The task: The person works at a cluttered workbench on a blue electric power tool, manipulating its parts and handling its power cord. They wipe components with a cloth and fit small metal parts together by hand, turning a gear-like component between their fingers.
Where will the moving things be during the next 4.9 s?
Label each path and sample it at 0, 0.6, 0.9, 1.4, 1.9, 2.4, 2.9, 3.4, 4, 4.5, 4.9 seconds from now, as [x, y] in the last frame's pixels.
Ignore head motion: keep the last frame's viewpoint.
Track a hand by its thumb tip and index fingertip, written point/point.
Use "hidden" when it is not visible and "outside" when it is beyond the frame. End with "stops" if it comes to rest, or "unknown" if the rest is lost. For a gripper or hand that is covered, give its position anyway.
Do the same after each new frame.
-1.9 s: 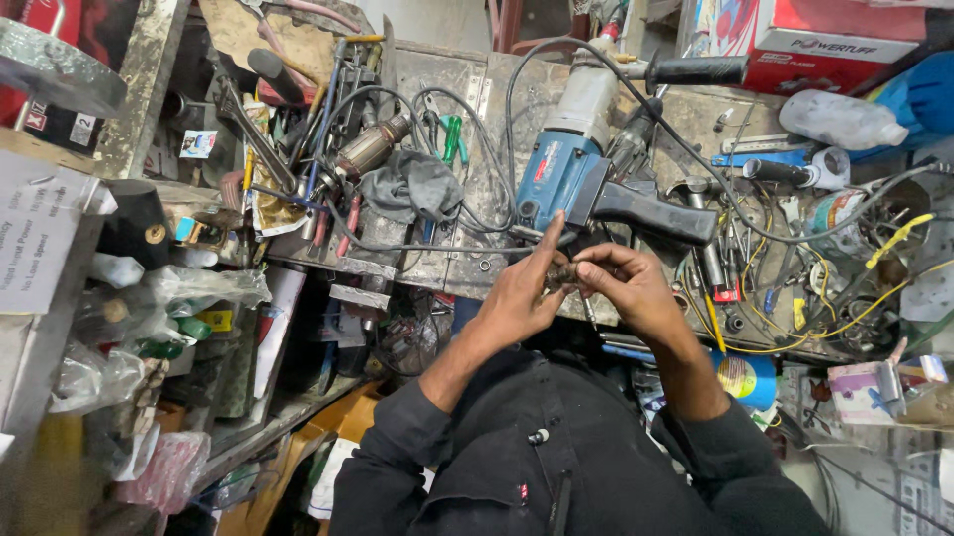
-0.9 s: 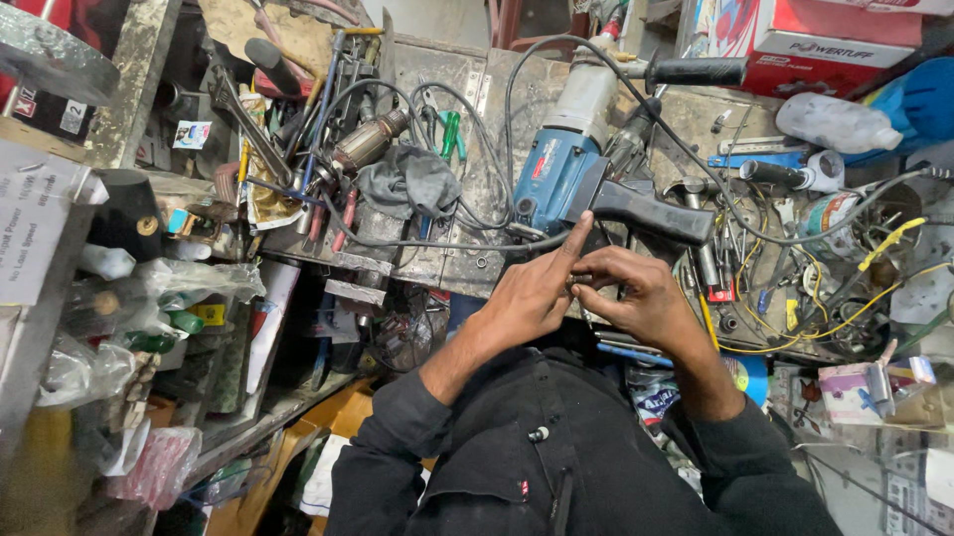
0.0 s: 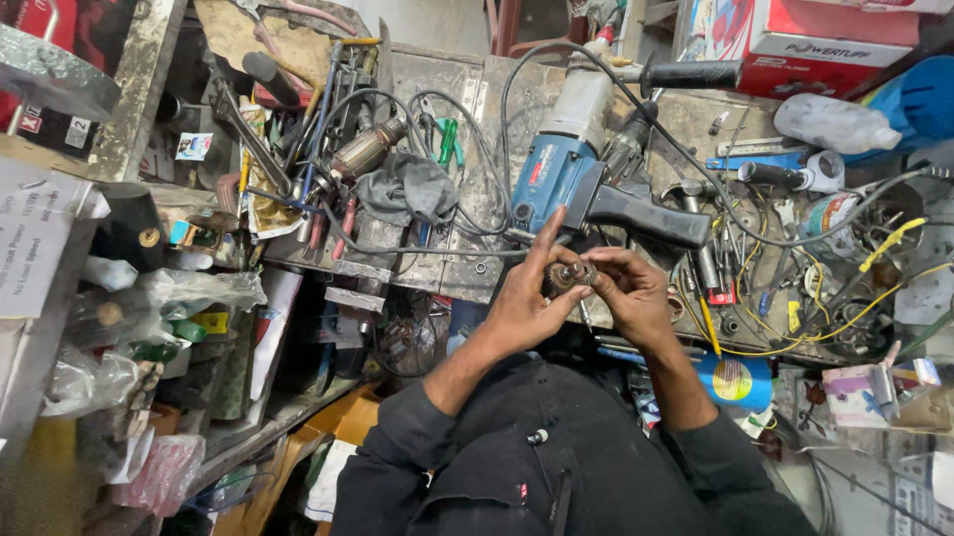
small toothed metal gear: [583, 274] [567, 285] [560, 286] [555, 289] [555, 289] [561, 287] [580, 283] [602, 273] [607, 272] [573, 281] [569, 282]
short metal gear shaft: [563, 277] [558, 285] [557, 287] [554, 289] [555, 289] [559, 287] [571, 286] [586, 277] [591, 274] [565, 281] [565, 282]
left hand: [584, 291]/[554, 203] [595, 329]/[571, 227] [592, 325]/[567, 229] [581, 354]/[560, 232] [594, 346]/[558, 227] [559, 312]/[554, 255] [565, 304]/[562, 267] [587, 293]/[583, 262] [591, 289]/[589, 260] [555, 306]/[563, 267] [553, 304]/[561, 267]
right hand: [594, 276]/[594, 260] [587, 285]/[580, 273] [579, 285]/[571, 269] [566, 318]/[565, 269] [560, 316]/[564, 267] [576, 308]/[570, 262] [594, 311]/[585, 262] [614, 294]/[601, 251] [613, 287]/[604, 247] [570, 305]/[581, 253] [570, 311]/[576, 258]

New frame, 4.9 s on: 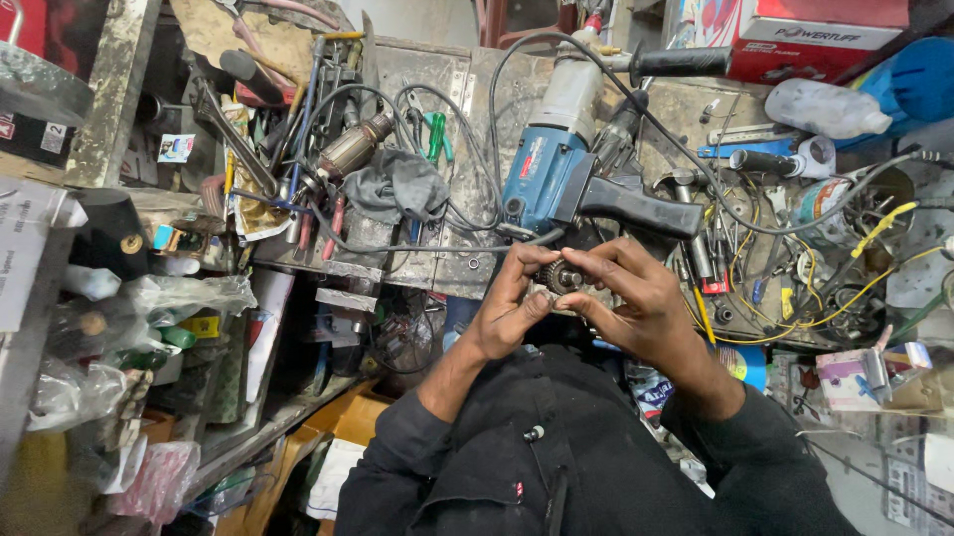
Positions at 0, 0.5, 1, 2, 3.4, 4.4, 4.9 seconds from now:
small toothed metal gear: [562, 275] [556, 279] [554, 282] [544, 280] [583, 252] [571, 268] [561, 260]
short metal gear shaft: [558, 275] [551, 278] [547, 281] [537, 280] [541, 260] [536, 278] [528, 269]
left hand: [546, 298]/[554, 260] [547, 293]/[554, 262] [537, 273]/[549, 263] [526, 266]/[534, 256] [522, 254]/[535, 241] [568, 280]/[556, 265] [561, 270]/[550, 260]
right hand: [563, 304]/[568, 252] [557, 308]/[559, 255] [540, 311]/[552, 259] [554, 280]/[541, 259] [582, 270]/[578, 232] [581, 273]/[574, 254] [571, 274]/[566, 247]

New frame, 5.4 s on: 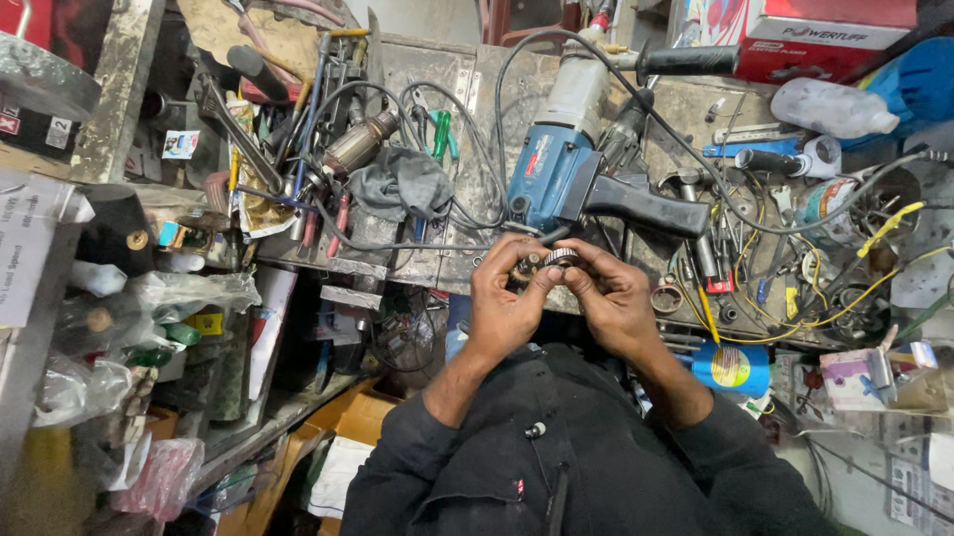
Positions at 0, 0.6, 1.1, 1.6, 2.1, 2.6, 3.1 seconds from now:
small toothed metal gear: [560, 261] [560, 255] [560, 254] [588, 314] [602, 342] [602, 342] [580, 241]
short metal gear shaft: [528, 266] [526, 264] [527, 261] [524, 288] [521, 319] [517, 355] [541, 269]
left hand: [559, 270]/[548, 258] [557, 265]/[547, 255] [554, 262]/[545, 250] [557, 322]/[573, 309] [575, 353]/[586, 337] [579, 352]/[587, 325] [549, 285]/[532, 244]
right hand: [570, 273]/[562, 250] [568, 267]/[561, 248] [562, 266]/[560, 246] [590, 303]/[616, 304] [579, 342]/[621, 334] [576, 341]/[620, 323] [582, 263]/[594, 249]

